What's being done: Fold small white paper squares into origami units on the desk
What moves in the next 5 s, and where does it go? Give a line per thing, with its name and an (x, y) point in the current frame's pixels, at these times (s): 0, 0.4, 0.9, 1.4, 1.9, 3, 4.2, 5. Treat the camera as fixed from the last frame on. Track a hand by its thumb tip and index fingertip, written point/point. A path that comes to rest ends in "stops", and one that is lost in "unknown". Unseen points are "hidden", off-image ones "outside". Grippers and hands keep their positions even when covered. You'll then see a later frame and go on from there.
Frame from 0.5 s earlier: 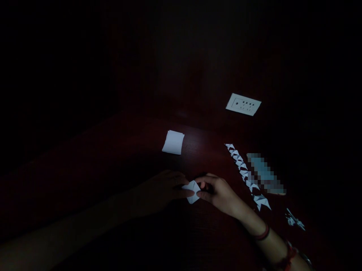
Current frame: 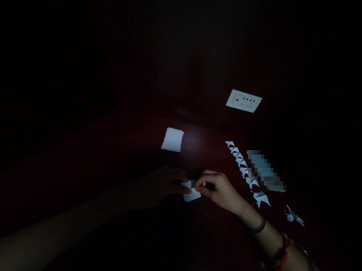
left hand: (169, 189)/(190, 193) (173, 191)/(192, 194) (177, 195)/(193, 195) (180, 196)/(194, 195) (177, 196)/(194, 193) (175, 194)/(194, 194) (172, 191)/(192, 192) (170, 192)/(193, 193)
right hand: (198, 188)/(195, 190) (201, 190)/(197, 196) (201, 193)/(197, 196) (202, 192)/(197, 197) (204, 192)/(195, 193) (207, 193)/(200, 193) (207, 196)/(197, 195) (204, 196)/(196, 185)

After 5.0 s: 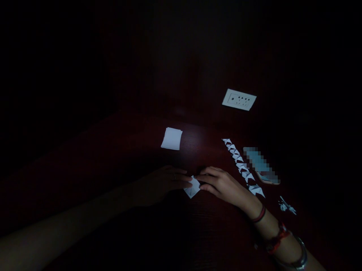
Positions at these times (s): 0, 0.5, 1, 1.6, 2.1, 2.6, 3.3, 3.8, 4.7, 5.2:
left hand: (170, 187)/(192, 187) (172, 188)/(191, 188) (172, 189)/(192, 187) (172, 188)/(190, 187) (170, 190)/(188, 193) (169, 189)/(188, 190) (169, 191)/(191, 191) (169, 191)/(193, 191) (176, 190)/(195, 190) (177, 193)/(198, 190)
right hand: (202, 189)/(194, 180) (201, 195)/(193, 193) (201, 195)/(194, 193) (202, 199)/(192, 194) (203, 197)/(194, 195) (205, 196)/(199, 198) (199, 179)/(197, 182) (196, 176)/(196, 178) (198, 178)/(198, 179) (204, 181)/(195, 182)

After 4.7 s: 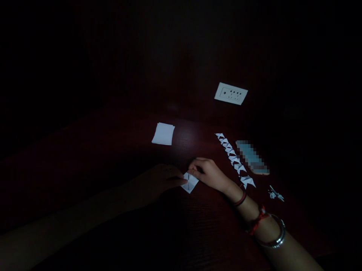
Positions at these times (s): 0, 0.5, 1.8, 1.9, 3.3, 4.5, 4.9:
left hand: (169, 184)/(188, 183) (170, 187)/(191, 183) (170, 185)/(192, 180) (169, 185)/(192, 180) (171, 186)/(191, 179) (164, 178)/(185, 182) (167, 176)/(187, 182)
right hand: (191, 171)/(191, 173) (196, 174)/(188, 175) (197, 173)/(194, 175) (196, 173)/(194, 175) (196, 172)/(193, 175) (199, 185)/(189, 184) (203, 181)/(194, 182)

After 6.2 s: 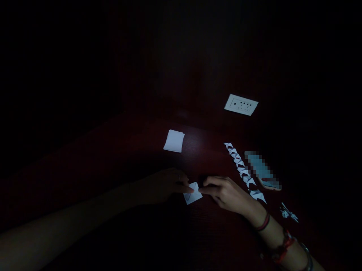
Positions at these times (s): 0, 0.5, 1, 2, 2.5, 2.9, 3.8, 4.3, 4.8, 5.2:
left hand: (176, 189)/(194, 192) (176, 188)/(195, 192) (187, 205)/(195, 198) (188, 202)/(192, 194) (188, 206)/(196, 197) (189, 205)/(199, 196) (189, 202)/(197, 196) stops
right hand: (210, 192)/(197, 192) (211, 192)/(196, 191) (211, 194)/(197, 194) (202, 190)/(196, 184) (202, 189)/(200, 185) (204, 190)/(199, 192) (210, 198)/(200, 201) (210, 197)/(200, 199) (209, 197)/(199, 195) (208, 197)/(199, 196)

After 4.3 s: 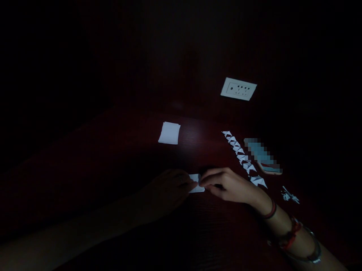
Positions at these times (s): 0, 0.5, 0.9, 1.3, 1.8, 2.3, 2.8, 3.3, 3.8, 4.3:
left hand: (188, 192)/(198, 186) (188, 192)/(197, 186) (187, 193)/(196, 187) (187, 192)/(195, 186) (186, 192)/(196, 186) (185, 191)/(196, 186) (186, 191)/(195, 186) (182, 194)/(196, 187) (181, 191)/(192, 185) (181, 190)/(193, 181)
right hand: (210, 187)/(198, 190) (209, 187)/(198, 186) (207, 187)/(198, 187) (208, 187)/(199, 189) (213, 186)/(208, 191) (208, 188)/(202, 190) (212, 188)/(208, 191) (208, 180)/(199, 174) (201, 189)/(195, 177) (202, 187)/(197, 180)

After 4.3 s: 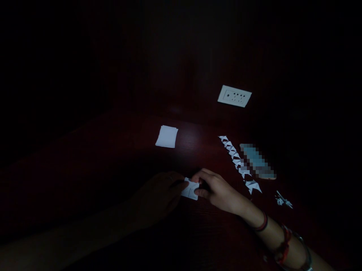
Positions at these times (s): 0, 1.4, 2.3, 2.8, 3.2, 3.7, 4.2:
small folded white paper square: (190, 189) (191, 190) (191, 195) (191, 196) (191, 195) stops
left hand: (176, 194)/(188, 185) (177, 187)/(186, 182) (178, 197)/(192, 192) (177, 195)/(192, 192) (179, 196)/(192, 195) (178, 197)/(191, 192) (180, 199)/(189, 192)
right hand: (197, 192)/(192, 184) (198, 195)/(191, 178) (198, 201)/(192, 192) (198, 202)/(191, 190) (198, 203)/(194, 191) (201, 204)/(195, 195) (200, 205)/(196, 196)

